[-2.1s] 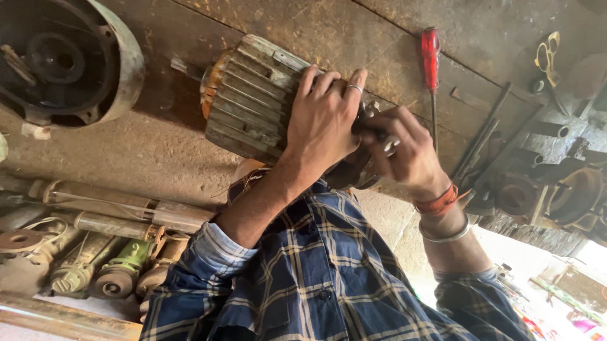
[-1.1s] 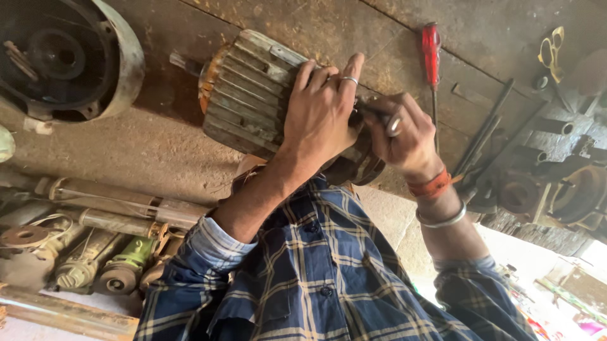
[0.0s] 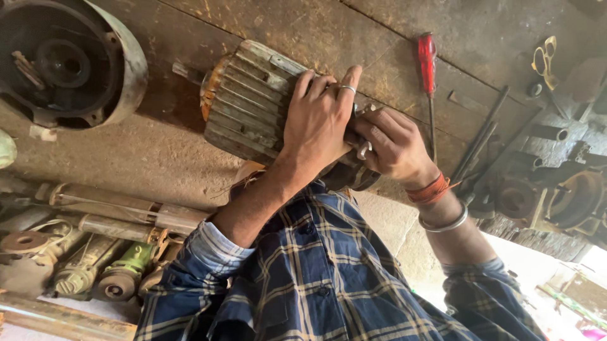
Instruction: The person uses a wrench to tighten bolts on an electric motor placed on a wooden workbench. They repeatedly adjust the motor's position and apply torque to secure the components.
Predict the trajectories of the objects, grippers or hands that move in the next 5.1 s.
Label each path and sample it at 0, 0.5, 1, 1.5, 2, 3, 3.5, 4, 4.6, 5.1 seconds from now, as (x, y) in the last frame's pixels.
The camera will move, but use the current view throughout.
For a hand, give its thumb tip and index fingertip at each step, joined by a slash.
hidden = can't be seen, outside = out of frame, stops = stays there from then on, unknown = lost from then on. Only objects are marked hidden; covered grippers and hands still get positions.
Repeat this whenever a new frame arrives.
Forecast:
ribbed electric motor: (288, 116) (287, 117) (289, 117) (286, 121) (299, 132) (292, 119) (288, 113) (291, 123) (283, 113) (285, 111)
small silver wrench: (366, 133) (404, 84) (393, 79) (366, 129) (367, 87) (374, 85) (374, 115) (373, 84) (359, 120) (356, 130)
left hand: (345, 126)/(354, 61) (362, 119)/(351, 59) (361, 120)/(354, 62) (344, 130)/(351, 66) (364, 123)/(372, 82) (358, 122)/(354, 68) (346, 128)/(350, 60) (358, 118)/(356, 77) (344, 126)/(347, 58) (352, 113)/(352, 60)
right hand: (361, 136)/(359, 124) (412, 74)/(396, 88) (381, 76)/(376, 92) (358, 130)/(363, 122) (377, 69)/(359, 88) (389, 70)/(388, 58) (379, 109)/(388, 105) (384, 58)/(386, 55) (355, 126)/(359, 124) (352, 152)/(354, 150)

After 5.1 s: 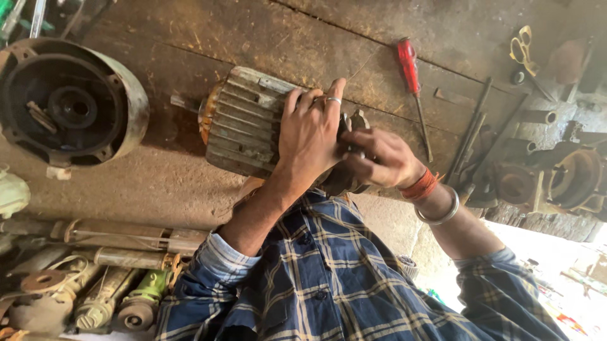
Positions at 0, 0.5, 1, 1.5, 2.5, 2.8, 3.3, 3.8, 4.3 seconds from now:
ribbed electric motor: (283, 129) (287, 129) (286, 129) (287, 126) (316, 101) (353, 76) (341, 86) (361, 89) (362, 86)
small silver wrench: (351, 137) (369, 105) (360, 108) (364, 81) (439, 176) (364, 182) (350, 164) (364, 157) (369, 152)
left hand: (347, 122)/(338, 73) (348, 131)/(340, 80) (344, 122)/(339, 77) (349, 121)/(338, 89) (360, 143)/(367, 83) (409, 80)/(404, 54) (404, 74)/(395, 56) (421, 81)/(413, 70) (419, 82)/(414, 70)
right hand: (350, 158)/(351, 156) (381, 102)/(381, 93) (368, 109)/(365, 98) (373, 67)/(375, 59) (426, 189)/(429, 178) (366, 190)/(365, 173) (347, 164)/(360, 143) (358, 139)/(348, 142) (365, 135)/(351, 141)

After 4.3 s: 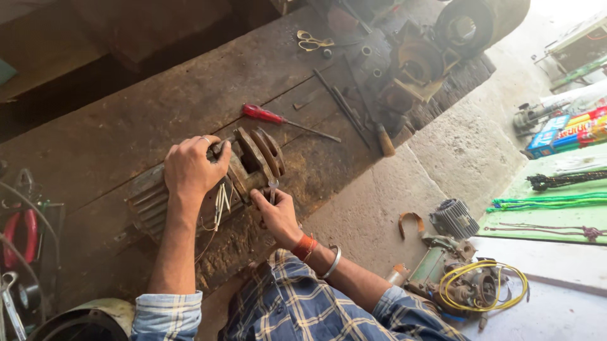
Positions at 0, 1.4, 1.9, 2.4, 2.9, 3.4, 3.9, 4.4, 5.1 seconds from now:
ribbed electric motor: (201, 186) (202, 178) (199, 176) (201, 170) (195, 175) (175, 181) (173, 180) (169, 187) (162, 199)
small silver wrench: (272, 194) (260, 204) (260, 198) (256, 197) (253, 202) (260, 191) (241, 190) (238, 221) (264, 217)
left hand: (225, 142)/(217, 140) (234, 160)/(226, 143) (235, 156)/(227, 140) (232, 152)/(225, 136) (235, 164)/(216, 135) (176, 195)/(147, 167) (191, 204)/(157, 177) unknown
right hand: (254, 192)/(255, 203) (254, 203)/(253, 188) (253, 200)/(249, 187) (255, 205)/(248, 186) (259, 210)/(245, 191) (252, 200)/(261, 181) (240, 203)/(246, 187) (238, 232)/(246, 215) (267, 219)/(261, 209)

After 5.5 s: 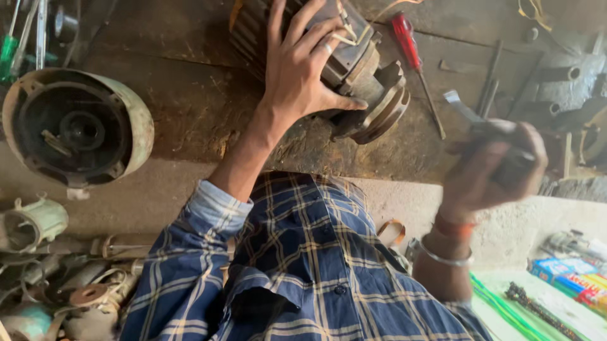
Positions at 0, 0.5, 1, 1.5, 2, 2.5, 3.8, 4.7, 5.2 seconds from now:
small silver wrench: (477, 123) (361, 124) (430, 54) (355, 125) (392, 82) (362, 130) (367, 124) (362, 118) (404, 80)
left hand: (360, 112)/(337, 38) (366, 111)/(339, 47) stops
right hand: (491, 145)/(511, 131) (352, 138)/(351, 136) (448, 38)/(454, 21) (350, 137)/(344, 135) (397, 68)/(403, 50) (354, 138)/(350, 139) (368, 131)/(359, 131) (364, 126)/(358, 127) (422, 72)/(425, 55)

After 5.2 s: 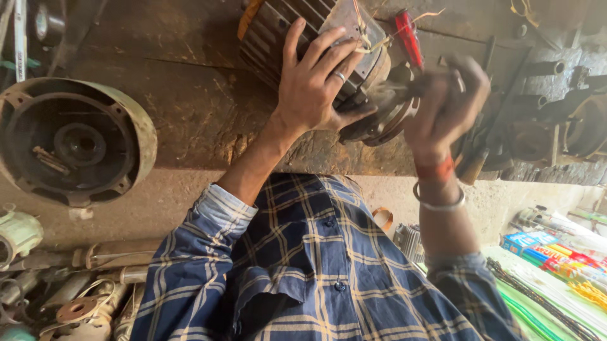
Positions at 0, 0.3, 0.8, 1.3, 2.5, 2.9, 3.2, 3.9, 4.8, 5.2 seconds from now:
ribbed electric motor: (324, 57) (326, 57) (325, 58) (331, 54) (338, 70) (328, 61) (322, 57) (317, 52) (316, 59) (318, 60)
small silver wrench: (422, 87) (376, 124) (428, 87) (378, 124) (393, 159) (356, 131) (349, 122) (341, 117) (383, 75) (351, 125)
left hand: (373, 106)/(356, 53) (364, 110)/(358, 51) (373, 109)/(358, 52) (373, 106)/(360, 52) (352, 111)/(355, 103) (352, 112)/(360, 93) (349, 106)/(358, 89) (353, 104)/(358, 89) (355, 107)/(365, 79) (350, 106)/(364, 79)
right hand: (440, 80)/(445, 64) (378, 130)/(377, 133) (451, 74)/(462, 55) (372, 122)/(373, 119) (392, 175)/(402, 176) (335, 156)/(335, 148) (326, 156)/(317, 144) (318, 151)/(305, 130) (400, 67)/(411, 42) (336, 144)/(332, 151)

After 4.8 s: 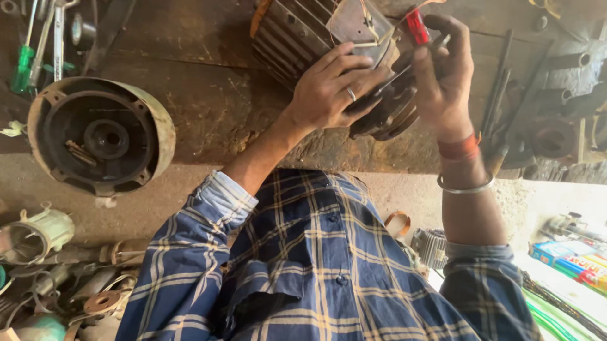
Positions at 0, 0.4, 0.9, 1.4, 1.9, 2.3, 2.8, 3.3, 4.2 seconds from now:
small silver wrench: (408, 68) (375, 122) (367, 119) (416, 75) (372, 122) (363, 118) (398, 127) (363, 123) (458, 92)
right hand: (426, 59)/(438, 32) (360, 143)/(356, 149) (349, 149)/(329, 149) (433, 70)/(440, 54) (355, 147)/(337, 146) (346, 143)/(331, 143) (391, 136)/(388, 139) (347, 152)/(327, 153) (443, 85)/(448, 79)

